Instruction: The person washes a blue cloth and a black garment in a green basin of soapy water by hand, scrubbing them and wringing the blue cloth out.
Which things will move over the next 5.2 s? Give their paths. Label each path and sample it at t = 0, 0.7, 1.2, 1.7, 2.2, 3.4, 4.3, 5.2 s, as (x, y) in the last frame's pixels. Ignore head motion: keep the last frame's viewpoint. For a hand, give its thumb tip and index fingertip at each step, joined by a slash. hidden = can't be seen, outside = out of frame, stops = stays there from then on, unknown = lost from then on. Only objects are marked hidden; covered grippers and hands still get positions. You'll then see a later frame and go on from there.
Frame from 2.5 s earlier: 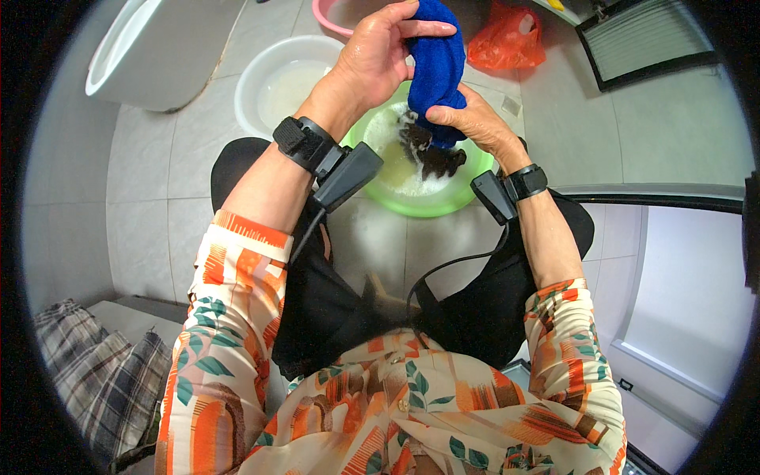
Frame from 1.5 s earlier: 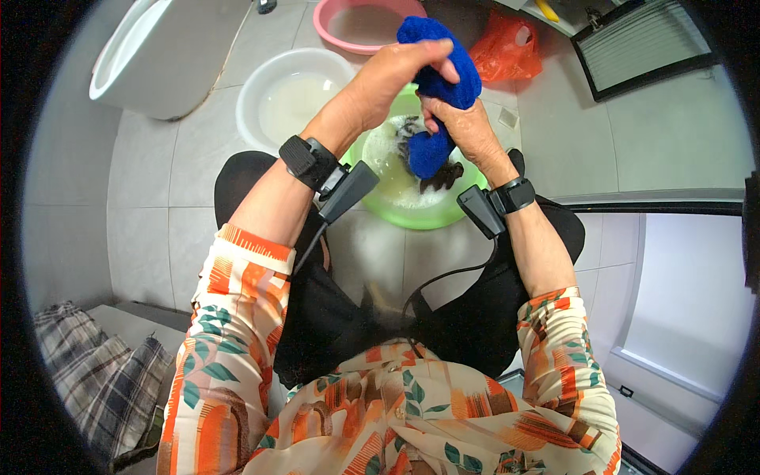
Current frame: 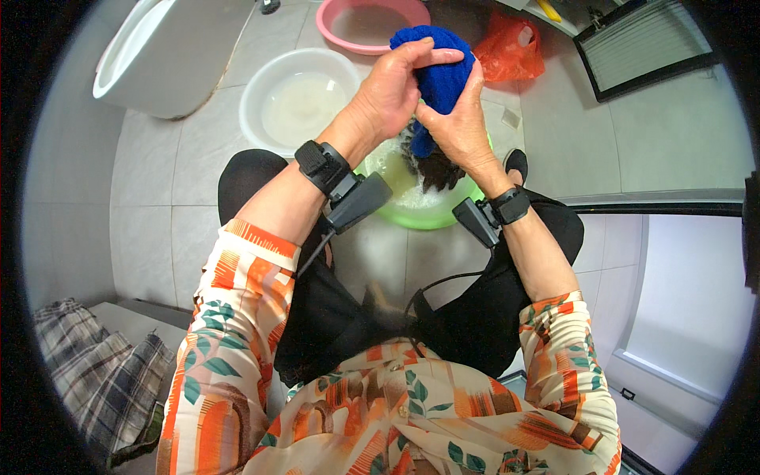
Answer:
blue cloth: (442, 81) (448, 88) (439, 108) (429, 98) (424, 86) (428, 113) (417, 112) (427, 90)
left hand: (427, 36)/(454, 44) (448, 45)/(474, 67) (443, 63)/(468, 98) (429, 40)/(455, 59) (394, 15)/(432, 27) (420, 22)/(449, 38) (428, 32)/(448, 47) (425, 38)/(454, 63)
right hand: (417, 101)/(467, 57) (416, 84)/(421, 84) (404, 127)/(418, 140) (401, 132)/(404, 133) (412, 129)/(409, 125) (410, 118)/(414, 116) (404, 119)/(411, 123) (403, 125)/(411, 132)

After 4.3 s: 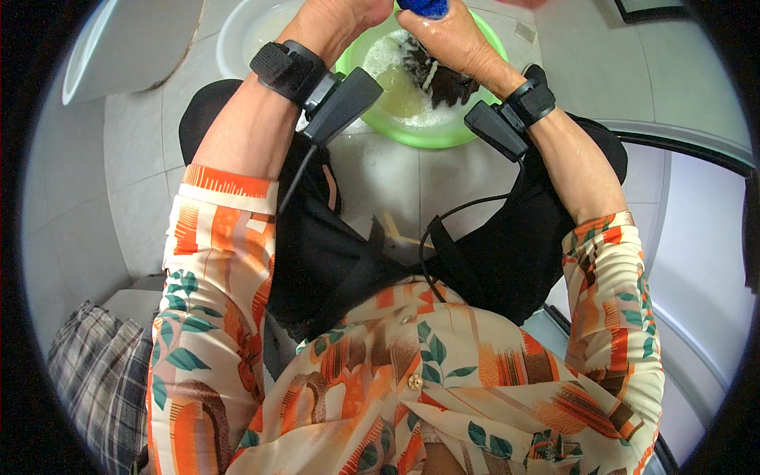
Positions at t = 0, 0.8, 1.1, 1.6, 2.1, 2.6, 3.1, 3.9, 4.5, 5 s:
blue cloth: (423, 6) outside outside outside outside outside outside outside (454, 3) (485, 23)
right hand: (407, 17)/(416, 23) (406, 23)/(417, 32) (406, 25)/(417, 32) outside/(411, 0) (417, 37)/(412, 32) (406, 33)/(415, 37) (415, 37)/(418, 35) outside outside/(493, 4) outside

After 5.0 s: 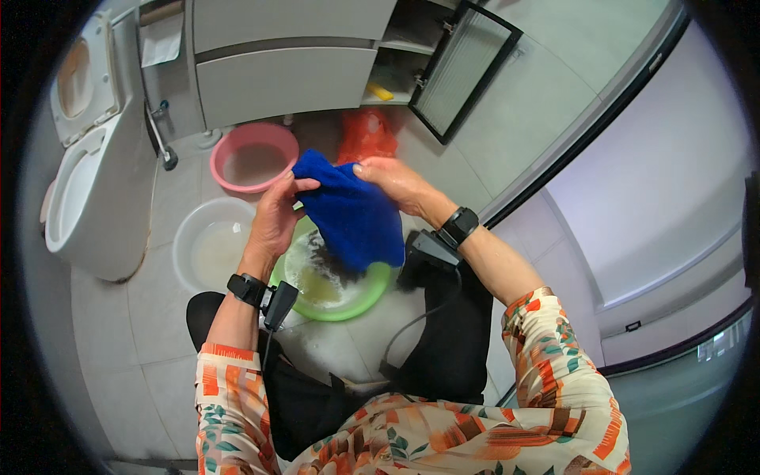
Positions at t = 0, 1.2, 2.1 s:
blue cloth: (353, 211) (355, 203) (393, 22)
right hand: (356, 166)/(350, 173) (378, 207)/(376, 197) outside

